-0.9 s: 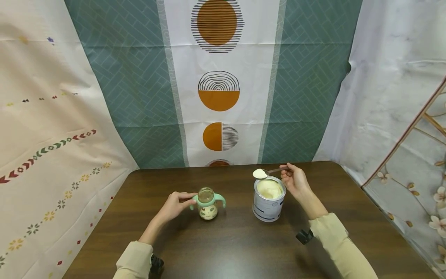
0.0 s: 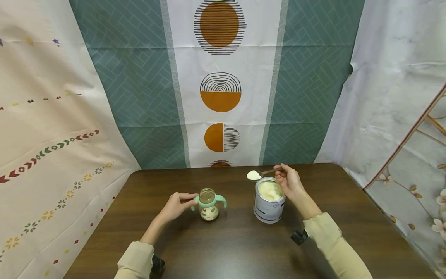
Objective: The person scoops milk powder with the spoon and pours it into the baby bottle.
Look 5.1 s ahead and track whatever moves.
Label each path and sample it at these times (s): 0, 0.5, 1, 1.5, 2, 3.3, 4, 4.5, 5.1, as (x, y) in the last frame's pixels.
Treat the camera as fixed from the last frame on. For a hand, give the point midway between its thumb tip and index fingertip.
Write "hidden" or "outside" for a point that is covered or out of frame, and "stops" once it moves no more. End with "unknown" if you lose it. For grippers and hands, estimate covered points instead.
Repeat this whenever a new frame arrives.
metal spoon: (262, 173) (258, 173) (254, 174) (247, 175) (241, 177) (229, 181) (223, 182) (219, 184) (216, 185)
right hand: (276, 166) (273, 166) (268, 166) (261, 167) (256, 168) (243, 173) (237, 174) (232, 176) (228, 176)

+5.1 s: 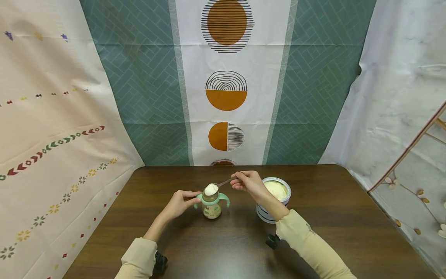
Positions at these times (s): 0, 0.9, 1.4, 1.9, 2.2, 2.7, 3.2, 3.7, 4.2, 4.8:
metal spoon: (220, 184) (217, 185) (217, 187) (213, 191) (211, 193) (211, 193) (213, 191) (216, 187) (218, 185) (220, 183)
right hand: (231, 176) (225, 175) (219, 179) (212, 192) (213, 200) (213, 200) (215, 189) (219, 182) (220, 180) (226, 174)

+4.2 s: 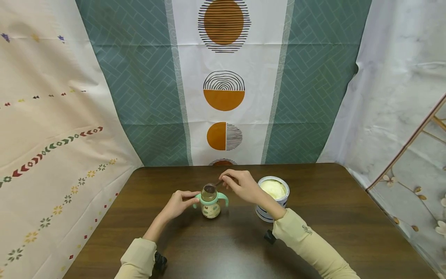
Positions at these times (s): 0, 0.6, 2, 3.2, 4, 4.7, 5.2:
metal spoon: (216, 185) (218, 183) (238, 174) (271, 172) (285, 176) (285, 184) (283, 191)
right hand: (219, 180) (224, 174) (255, 167) (288, 165) (298, 168) (286, 182) (282, 187)

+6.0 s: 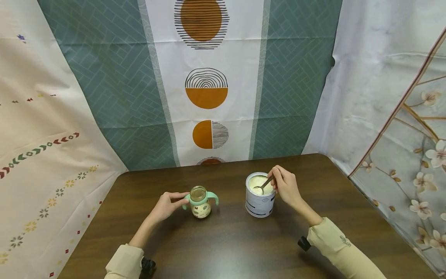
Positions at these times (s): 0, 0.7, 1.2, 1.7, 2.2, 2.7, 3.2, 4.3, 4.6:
metal spoon: (264, 185) (266, 183) (268, 181) (268, 179) (267, 176) (264, 174) (258, 175) (247, 174) (243, 175)
right hand: (270, 173) (279, 174) (282, 173) (283, 172) (282, 169) (279, 168) (274, 167) (262, 166) (258, 166)

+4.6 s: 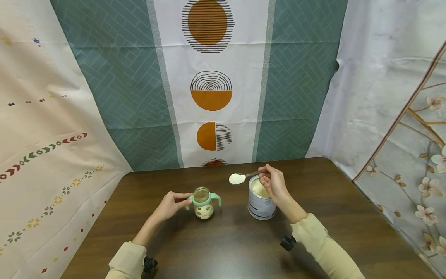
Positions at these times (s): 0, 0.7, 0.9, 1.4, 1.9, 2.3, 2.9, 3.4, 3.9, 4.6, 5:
metal spoon: (246, 176) (237, 177) (235, 178) (228, 180) (224, 181) (222, 181) (217, 184) (212, 186) stops
right hand: (261, 167) (252, 167) (249, 168) (243, 170) (239, 171) (236, 171) (231, 174) (226, 175) (223, 175) stops

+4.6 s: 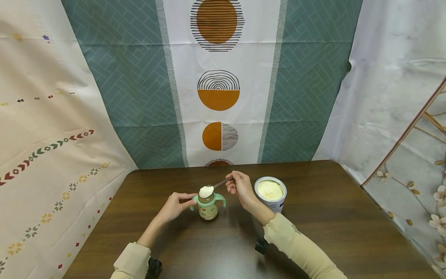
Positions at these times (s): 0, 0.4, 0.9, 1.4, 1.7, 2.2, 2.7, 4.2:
right hand: (227, 175) (226, 175) (225, 174) (223, 173) (223, 174) (221, 173) (216, 174) (211, 189)

